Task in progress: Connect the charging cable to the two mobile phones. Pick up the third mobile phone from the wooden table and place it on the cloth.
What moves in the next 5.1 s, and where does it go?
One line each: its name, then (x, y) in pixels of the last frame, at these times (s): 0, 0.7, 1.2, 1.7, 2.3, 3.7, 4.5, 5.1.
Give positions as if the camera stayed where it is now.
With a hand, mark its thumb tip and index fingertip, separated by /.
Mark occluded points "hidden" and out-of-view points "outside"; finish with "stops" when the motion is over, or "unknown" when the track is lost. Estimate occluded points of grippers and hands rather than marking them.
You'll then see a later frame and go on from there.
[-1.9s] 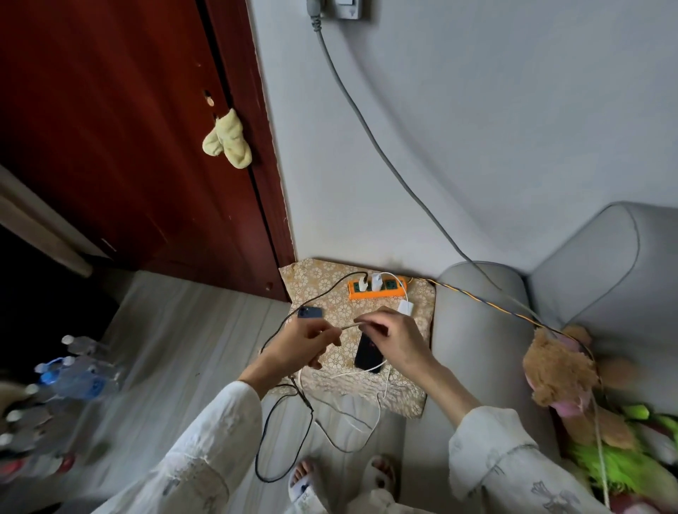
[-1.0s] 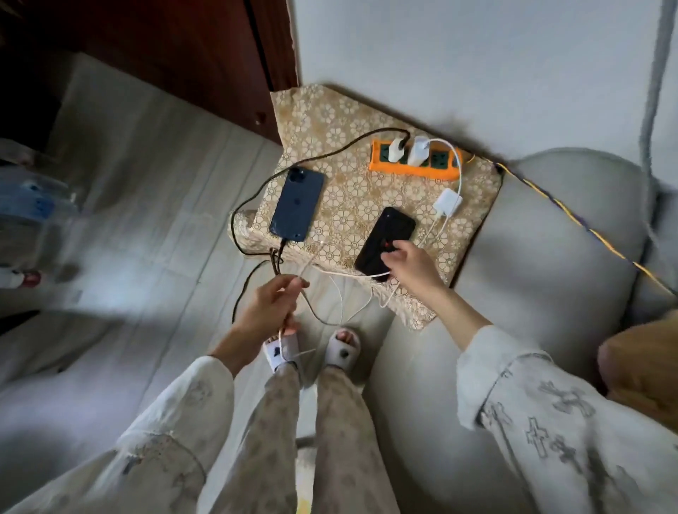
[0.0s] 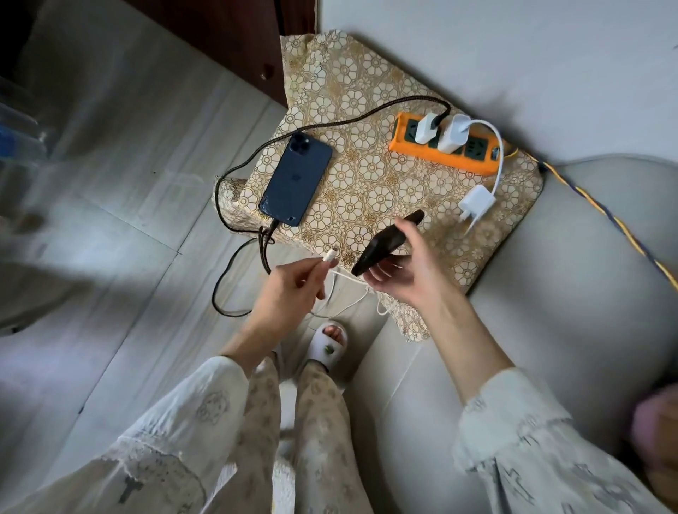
black phone: (387, 243) (369, 269) (363, 265) (360, 261) (345, 206) outside hidden hidden
white charging cable: (328, 259) (332, 283) (321, 288) (335, 303) (327, 281) (327, 281) hidden hidden
left hand: (327, 260)/(340, 270) (325, 288)/(334, 278) (313, 287)/(319, 290) (326, 308)/(330, 294) (261, 244)/(276, 203) outside unknown
right hand: (389, 218)/(373, 243) (368, 239)/(361, 261) (346, 241)/(351, 260) (337, 249)/(356, 263) (321, 212)/(383, 211) outside unknown

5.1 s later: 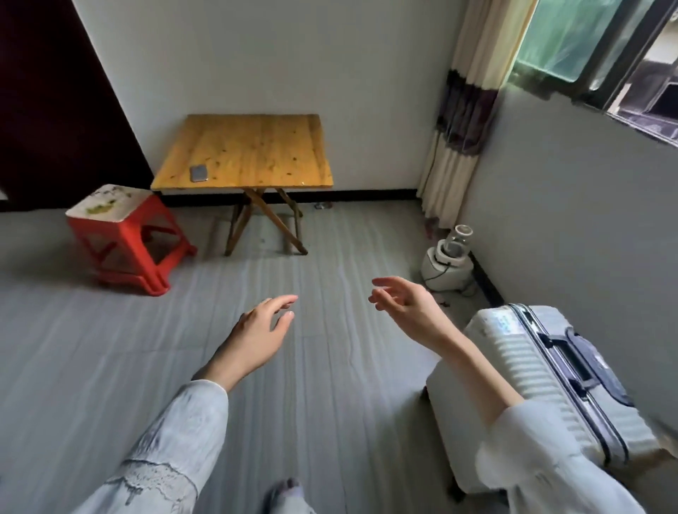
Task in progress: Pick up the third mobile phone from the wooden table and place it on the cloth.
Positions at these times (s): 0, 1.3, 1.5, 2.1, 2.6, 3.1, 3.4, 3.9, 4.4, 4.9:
silver iPhone: (198, 173) (198, 173) (198, 173) (197, 170) (212, 176) (251, 165) (298, 175) (416, 269) outside hidden
left hand: (289, 311)/(297, 295) (229, 154)/(229, 153) (212, 160)/(209, 159) (203, 170)/(186, 169) (209, 175)/(205, 175) (250, 164)/(251, 160) (297, 174)/(299, 171) (416, 267)/(419, 268) outside unknown
right hand: (372, 291)/(368, 285) (267, 129)/(268, 131) (254, 138)/(257, 138) (240, 178)/(244, 168) (241, 177)/(246, 173) (277, 171)/(282, 173) (320, 194)/(329, 196) (408, 336)/(425, 345) outside unknown

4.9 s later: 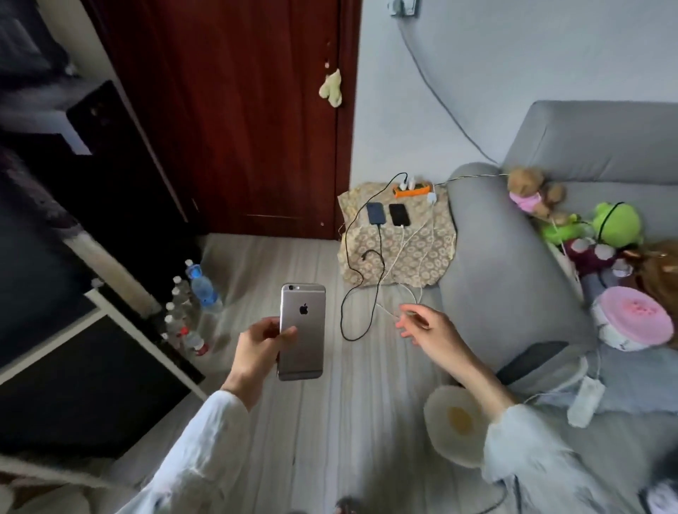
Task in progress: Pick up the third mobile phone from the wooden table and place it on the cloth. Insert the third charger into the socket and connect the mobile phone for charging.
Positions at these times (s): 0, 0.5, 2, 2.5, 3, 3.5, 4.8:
silver iPhone: (302, 332) (359, 213) (424, 213) stops
white charger plug: (431, 197) (431, 197) (434, 197) (433, 181) (426, 180) stops
white charging cable: (408, 295) (408, 295) (408, 295) (408, 295) (408, 295) (408, 295) (441, 259)
left hand: (293, 332)/(296, 330) (354, 212)/(355, 210) (418, 212)/(414, 215) (418, 214)/(401, 202) stops
right hand: (400, 318)/(395, 314) (427, 211)/(424, 213) (430, 200)/(436, 204) (439, 182)/(436, 181) (427, 182)/(426, 178) (426, 185)/(422, 180) (436, 222)/(436, 221)

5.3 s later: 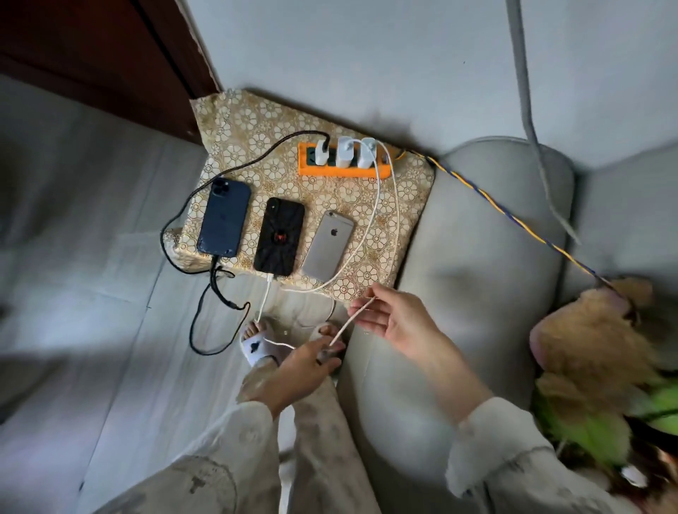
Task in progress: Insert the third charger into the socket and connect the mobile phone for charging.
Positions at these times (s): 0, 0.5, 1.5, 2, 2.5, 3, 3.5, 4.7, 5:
silver iPhone: (327, 246) (327, 246) (327, 246) (327, 246) (332, 240) (332, 235) (321, 245) (323, 286) (320, 289)
white charging cable: (347, 323) (300, 282) (330, 344) (273, 339) (233, 331) (209, 270) (201, 269) (290, 300) (288, 300)
left hand: (335, 359)/(341, 343) (279, 238)/(299, 249) (274, 295)/(283, 305) (261, 298)/(265, 283) (237, 294)/(254, 291) (205, 284)/(219, 290) (204, 285)/(221, 281) (286, 301)/(290, 297) (284, 305)/(290, 301)
right hand: (371, 283)/(365, 294) (310, 315)/(297, 318) (393, 321)/(391, 323) (381, 338)/(376, 370) (320, 251)/(334, 250) (307, 244)/(354, 247) (297, 241)/(317, 251) (316, 263)/(312, 287) (315, 266)/(306, 291)

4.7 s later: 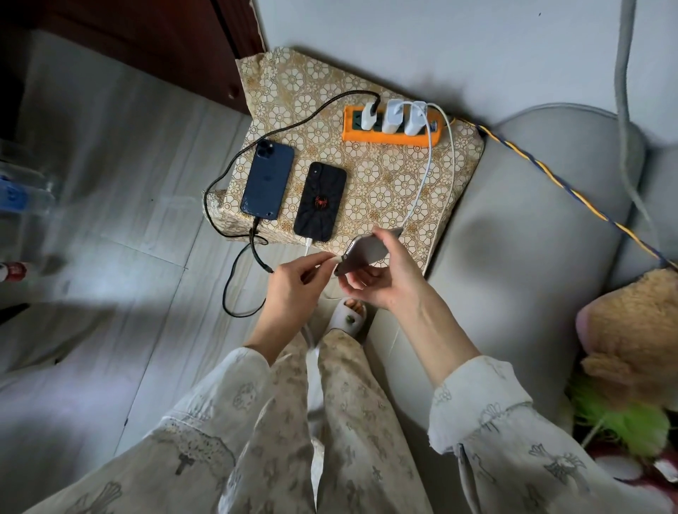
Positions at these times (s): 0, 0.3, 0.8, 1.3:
silver iPhone: (367, 251) (363, 254) (360, 257) (361, 274)
white charging cable: (336, 261) (335, 261) (330, 266) (323, 293)
left hand: (334, 260)/(337, 257) (332, 263)/(337, 260) (326, 267)/(332, 265) (321, 285)/(318, 287)
right hand: (363, 226)/(355, 252) (362, 229)/(349, 255) (359, 232)/(347, 259) (344, 255)/(351, 274)

